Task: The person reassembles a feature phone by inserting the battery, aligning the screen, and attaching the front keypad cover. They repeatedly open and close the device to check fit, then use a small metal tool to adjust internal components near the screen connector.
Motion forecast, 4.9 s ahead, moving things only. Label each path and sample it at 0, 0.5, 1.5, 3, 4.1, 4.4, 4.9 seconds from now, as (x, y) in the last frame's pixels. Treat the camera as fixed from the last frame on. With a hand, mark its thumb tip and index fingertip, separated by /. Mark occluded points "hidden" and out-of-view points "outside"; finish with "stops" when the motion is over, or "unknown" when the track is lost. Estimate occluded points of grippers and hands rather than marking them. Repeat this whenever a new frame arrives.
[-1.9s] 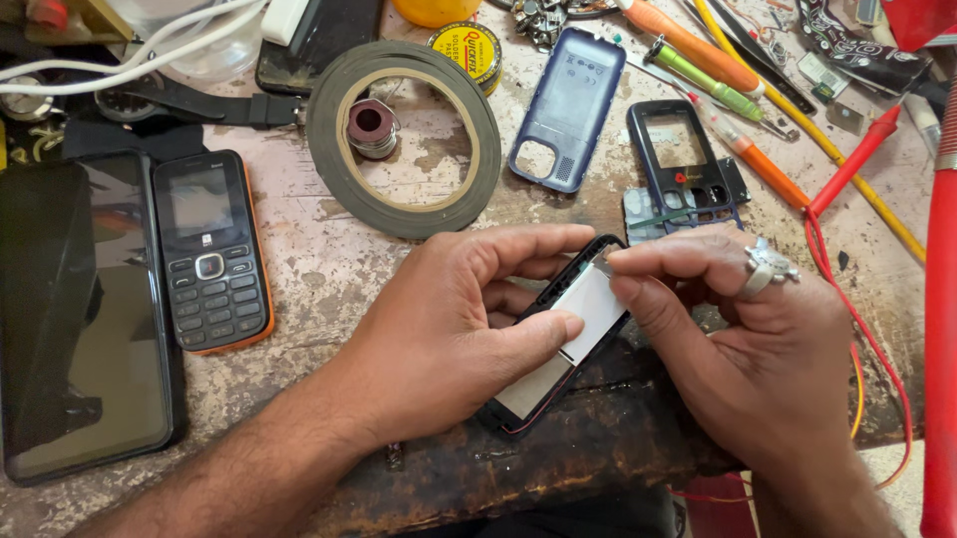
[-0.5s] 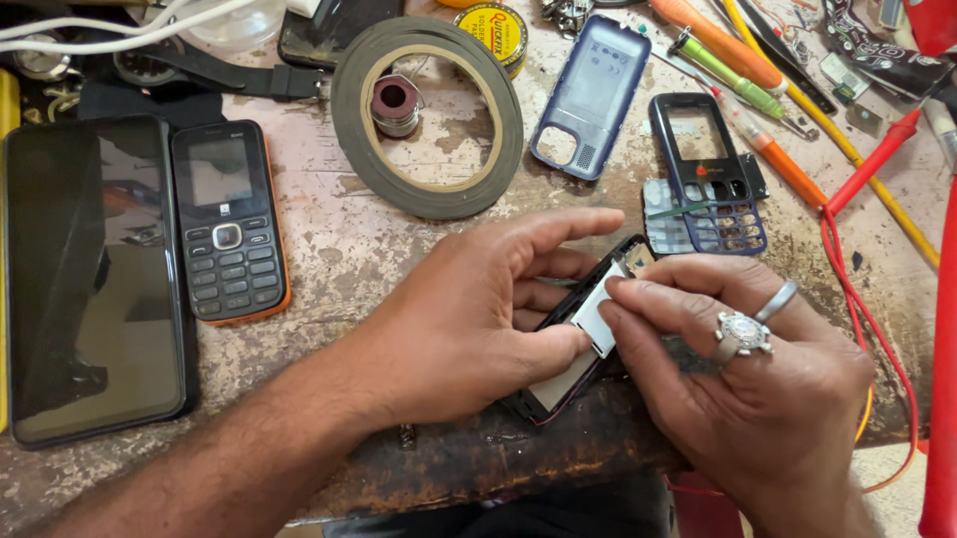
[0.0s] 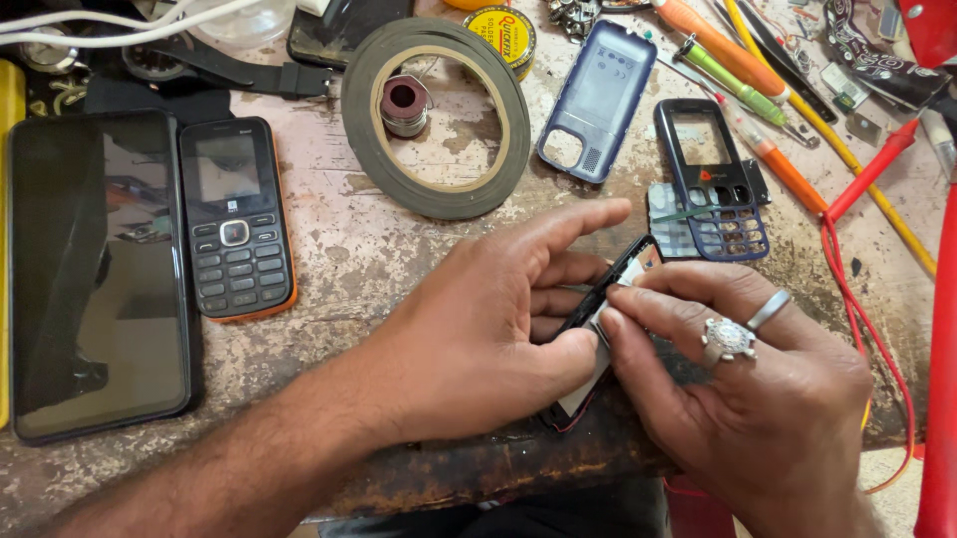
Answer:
black feature phone body with screen: (598, 338) (590, 330) (588, 312) (606, 262) (656, 211) (654, 255) (626, 255)
left hand: (591, 336)/(628, 198) (582, 341)/(595, 194) (574, 319)/(593, 174) (597, 250)/(619, 146) (621, 211)/(676, 93) (677, 262)/(700, 115) (638, 268)/(668, 138)
right hand: (612, 311)/(623, 287) (609, 316)/(617, 287) (610, 302)/(622, 270) (647, 231)/(658, 231) (761, 265)/(800, 208) (692, 310)/(725, 196) (687, 259)/(741, 228)

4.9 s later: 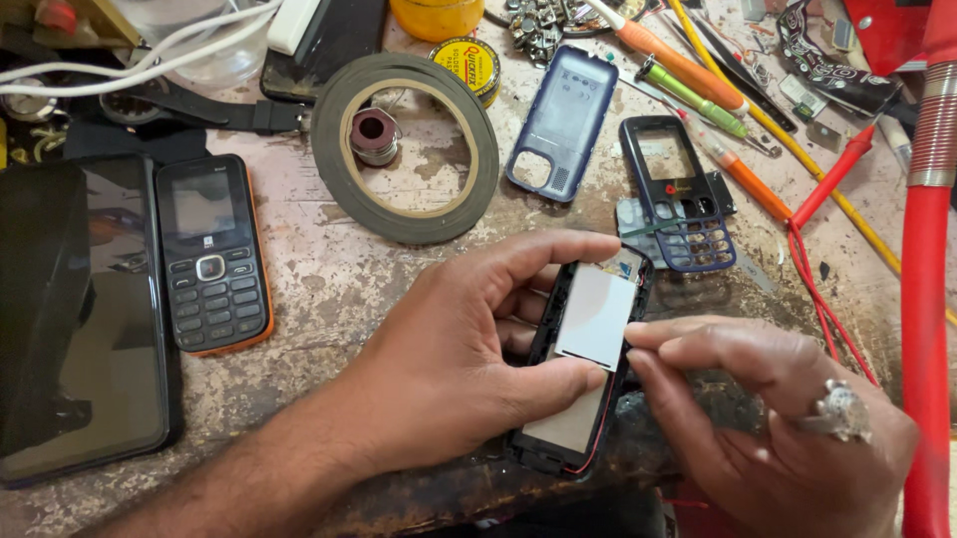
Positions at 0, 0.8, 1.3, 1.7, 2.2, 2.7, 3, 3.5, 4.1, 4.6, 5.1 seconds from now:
black feature phone body with screen: (583, 360) (554, 351) (554, 350) (556, 353) (554, 352) (552, 365) (546, 367) (540, 358) (588, 340) (577, 341) (567, 314)
left hand: (592, 379)/(617, 247) (565, 371)/(579, 261) (562, 369)/(582, 256) (566, 371)/(583, 253) (566, 371)/(585, 255) (559, 385)/(585, 265) (551, 387)/(579, 264) (551, 380)/(575, 254) (580, 374)/(609, 190) (536, 369)/(597, 202) (524, 328)/(579, 198)
right hand: (642, 358)/(685, 338) (595, 361)/(657, 350) (600, 361)/(651, 350) (603, 365)/(662, 351) (607, 364)/(660, 357) (603, 382)/(650, 372) (598, 377)/(647, 372) (598, 367)/(667, 376) (694, 327)/(715, 243) (615, 372)/(669, 304) (542, 431)/(583, 395)

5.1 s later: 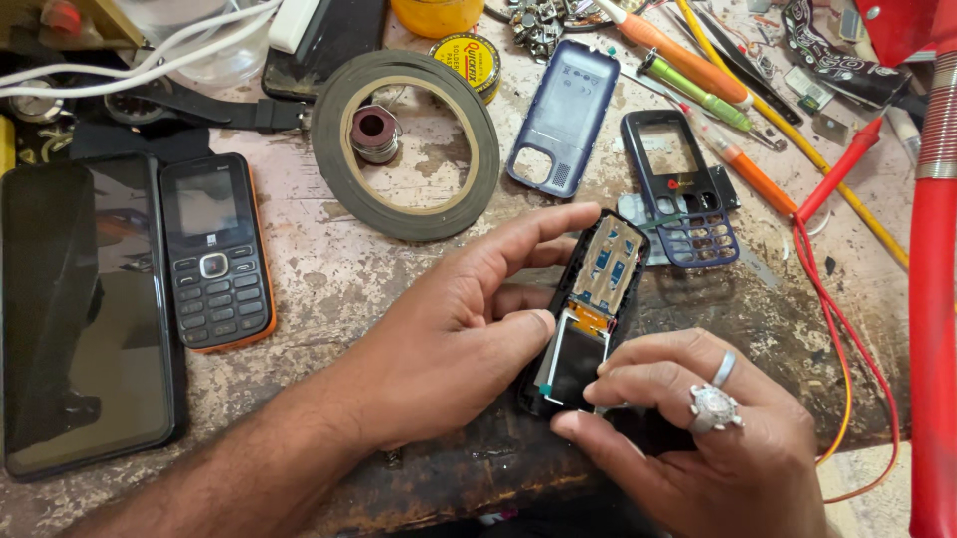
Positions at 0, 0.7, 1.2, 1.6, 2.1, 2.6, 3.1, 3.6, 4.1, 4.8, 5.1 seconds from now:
black feature phone body with screen: (586, 317) (592, 390) (552, 284) (549, 282) (522, 305) (558, 276) (556, 289) (556, 299) (569, 302) (565, 309) (553, 317)
left hand: (549, 330)/(596, 213) (558, 335)/(590, 220) (501, 192)/(577, 174) (510, 193)/(577, 167) (478, 226)/(514, 116) (503, 254)/(538, 142) (490, 277)/(528, 173) (496, 279)/(532, 193) (512, 286)/(547, 200) (504, 286)/(541, 205) (496, 296)/(526, 213)
right hand: (565, 423)/(602, 390) (633, 421)/(616, 284) (582, 297)/(628, 201) (620, 277)/(632, 208) (599, 300)/(607, 184) (625, 279)/(634, 172) (625, 299)/(640, 206) (628, 308)/(637, 211) (624, 309)/(647, 220) (619, 311)/(638, 217) (604, 318)/(622, 223)

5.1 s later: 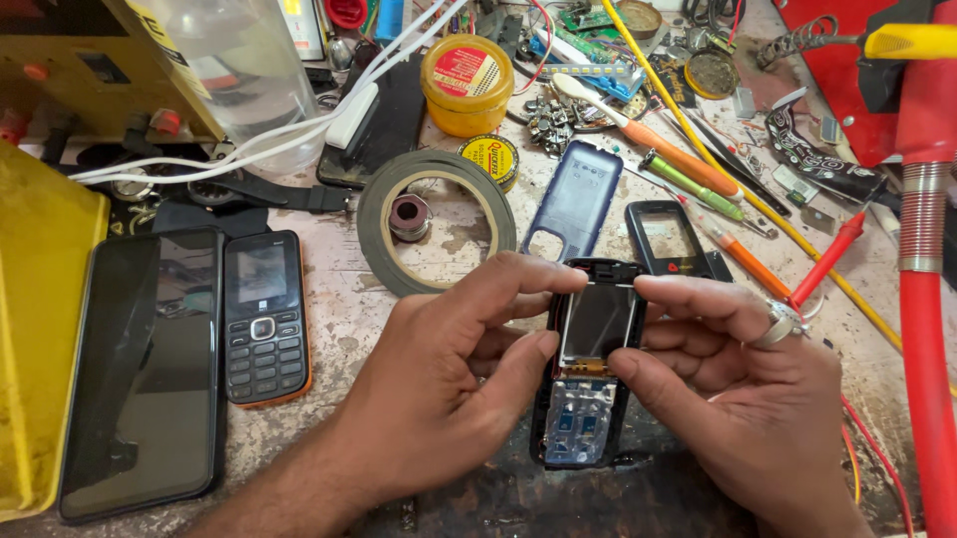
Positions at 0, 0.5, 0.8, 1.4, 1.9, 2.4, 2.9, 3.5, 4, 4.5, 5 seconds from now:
black feature phone body with screen: (589, 363) (589, 380) (593, 380) (592, 378) (604, 374) (606, 374) (604, 363) (608, 367) (608, 378) stops
left hand: (546, 343)/(572, 278) (550, 369)/(573, 298) (554, 363)/(576, 294) (559, 364)/(580, 299) (571, 356)/(590, 296) (572, 361)/(591, 300) (573, 348)/(593, 287) (575, 357)/(599, 289) (577, 371)/(591, 300) (577, 369)/(590, 300) (579, 367)/(589, 276)
right hand: (631, 368)/(645, 288) (632, 381)/(645, 301) (638, 380)/(649, 302) (639, 380)/(652, 304) (650, 381)/(661, 308) (655, 385)/(666, 311) (651, 373)/(662, 300) (656, 374)/(667, 301) stops

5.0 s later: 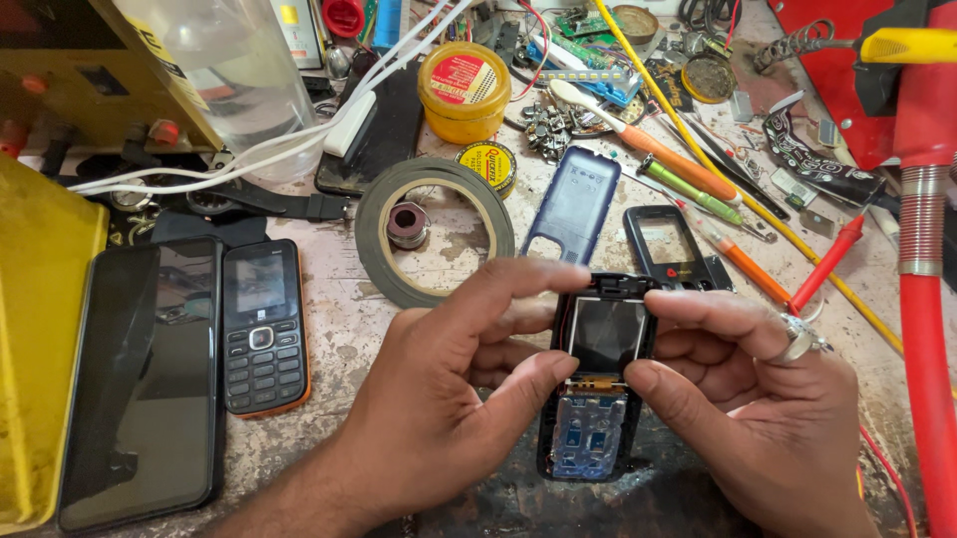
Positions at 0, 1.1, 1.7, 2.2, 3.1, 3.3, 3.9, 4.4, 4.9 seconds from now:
black feature phone body with screen: (597, 378) (606, 391) (597, 396) (583, 384) (588, 357) (582, 352) (580, 349) stops
dark blue phone front cover: (668, 254) (668, 254) (668, 254) (668, 254) (756, 272) (748, 269) (747, 270) (741, 270) (732, 277)
left hand: (563, 369)/(573, 273) (573, 374)/(582, 295) (571, 363)/(576, 326) (547, 335)/(558, 304) (547, 308)/(557, 268) (541, 303)/(550, 259) (542, 301)/(549, 257) (539, 301)/(546, 257) (538, 307)/(546, 271)
right hand: (645, 378)/(659, 306) (644, 398)/(650, 360) (634, 404)/(644, 350) (683, 335)/(704, 296) (831, 293)/(782, 290) (827, 294)/(779, 293) (829, 299)/(781, 291) (824, 301)/(776, 292) (811, 306)/(770, 294)

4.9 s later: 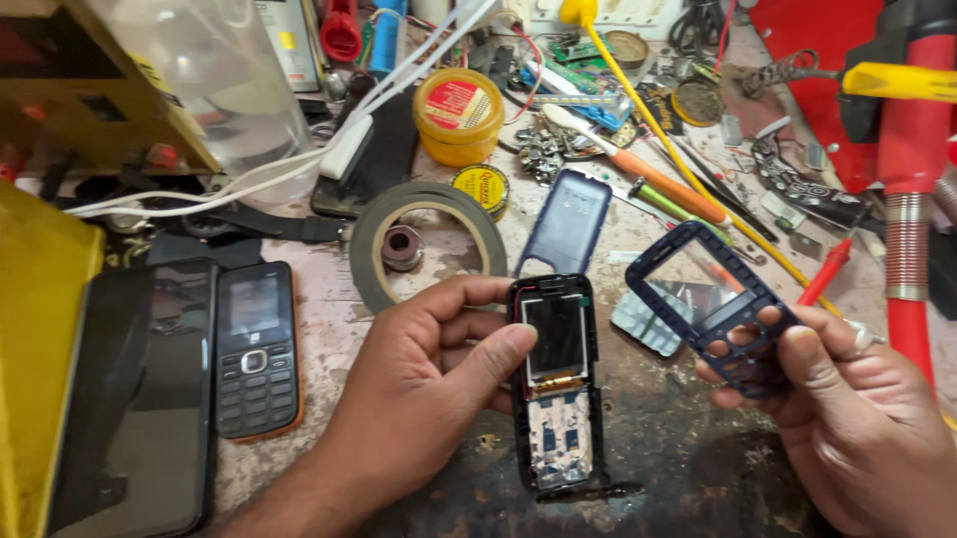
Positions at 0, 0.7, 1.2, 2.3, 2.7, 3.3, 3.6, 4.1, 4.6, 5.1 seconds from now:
black feature phone body with screen: (556, 384) (564, 381) (576, 375) (583, 406) (601, 408) (611, 398) (614, 396) (616, 386) (614, 390) (627, 400)
dark blue phone front cover: (715, 309) (723, 318) (753, 332) (575, 427) (603, 429) (622, 409) (626, 405) (628, 392) (623, 397) (636, 410)
left hand: (520, 338)/(530, 301) (514, 341)/(514, 311) (514, 357)/(519, 256) (547, 449)/(550, 312) (564, 455)/(571, 323) (564, 426)/(582, 319) (562, 415)/(587, 319) (567, 375)/(584, 309) (557, 357)/(583, 320) (572, 368)/(604, 332)
right hand: (796, 337)/(755, 324) (811, 350)/(762, 332) (868, 359)/(773, 329) (601, 489)/(620, 424) (620, 501)/(634, 428) (631, 472)/(638, 400) (630, 474)/(636, 403) (641, 464)/(642, 392) (639, 453)/(640, 387) (716, 412)/(692, 381)

